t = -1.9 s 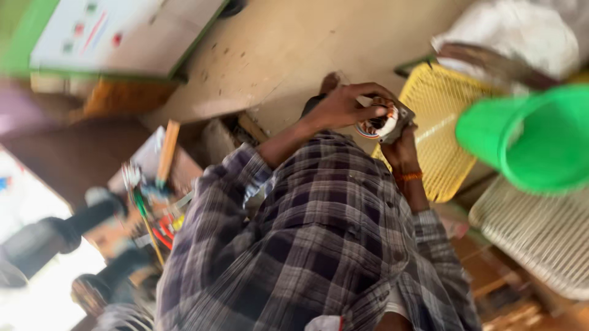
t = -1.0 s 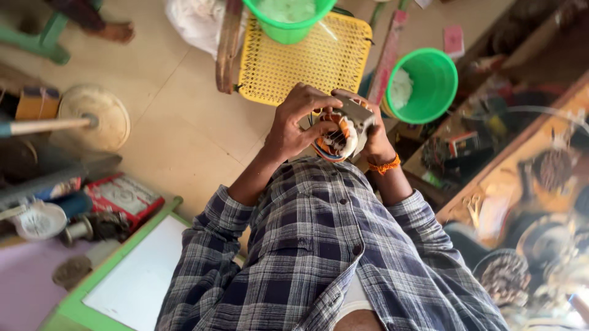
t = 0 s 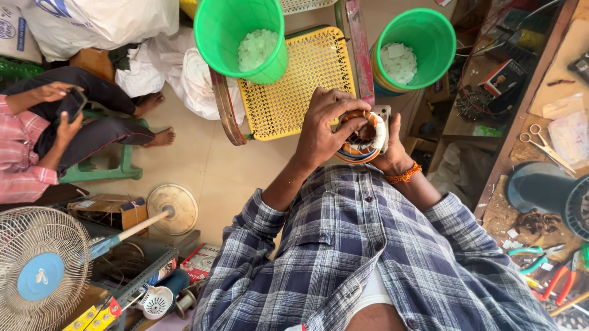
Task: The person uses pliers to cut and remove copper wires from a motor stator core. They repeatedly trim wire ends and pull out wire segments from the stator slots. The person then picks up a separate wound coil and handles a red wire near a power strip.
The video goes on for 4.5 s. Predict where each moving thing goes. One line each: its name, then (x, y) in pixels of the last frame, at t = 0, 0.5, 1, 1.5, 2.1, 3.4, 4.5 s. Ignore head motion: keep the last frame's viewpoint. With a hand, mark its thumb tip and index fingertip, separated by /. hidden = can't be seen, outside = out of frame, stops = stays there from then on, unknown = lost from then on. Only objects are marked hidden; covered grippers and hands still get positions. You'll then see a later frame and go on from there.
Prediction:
copper-wound stator with square metal core: (364, 134) (369, 135) (413, 114) (514, 128) (546, 104) (576, 123) (576, 123)
left hand: (363, 120)/(365, 104) (372, 117)/(379, 107) (447, 135)/(483, 70) (510, 152)/outside (521, 126)/(575, 95) (519, 120)/(519, 121) (505, 133)/(509, 117)
right hand: (405, 114)/(355, 113) (408, 117)/(357, 112) (453, 113)/(416, 98) (526, 150)/(495, 118) (545, 196)/(540, 188) (483, 165)/(481, 160) (517, 149)/(509, 144)

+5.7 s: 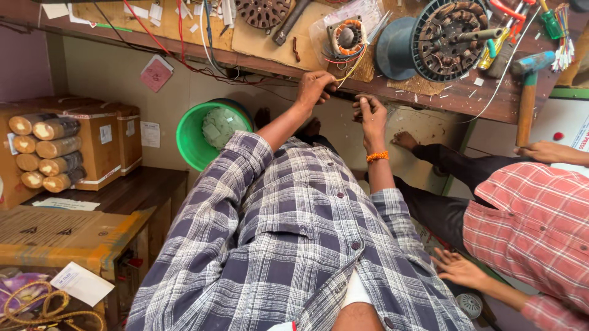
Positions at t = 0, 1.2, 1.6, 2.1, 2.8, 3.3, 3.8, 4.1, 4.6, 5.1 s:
long red twin wire lead: (181, 46) (181, 46) (181, 46) (168, 66) (167, 72) (238, 82) (311, 132) (304, 152) (320, 172) (325, 178)
left hand: (334, 74)/(339, 81) (272, 53)/(274, 61) (163, 83)/(176, 84) (197, 57)/(183, 50) (188, 78)/(187, 86) (248, 82)/(258, 88) (238, 79)/(247, 85) (213, 77)/(222, 81) (229, 87)/(231, 83) (335, 126)/(350, 124)
right hand: (362, 92)/(356, 92) (346, 90)/(340, 90) (337, 152)/(337, 153) (330, 146)/(329, 144) (331, 167)/(331, 166) (284, 139)/(282, 132) (436, 172)/(434, 158) (437, 213)/(439, 206) (406, 197)/(398, 190) (333, 210)/(329, 200)

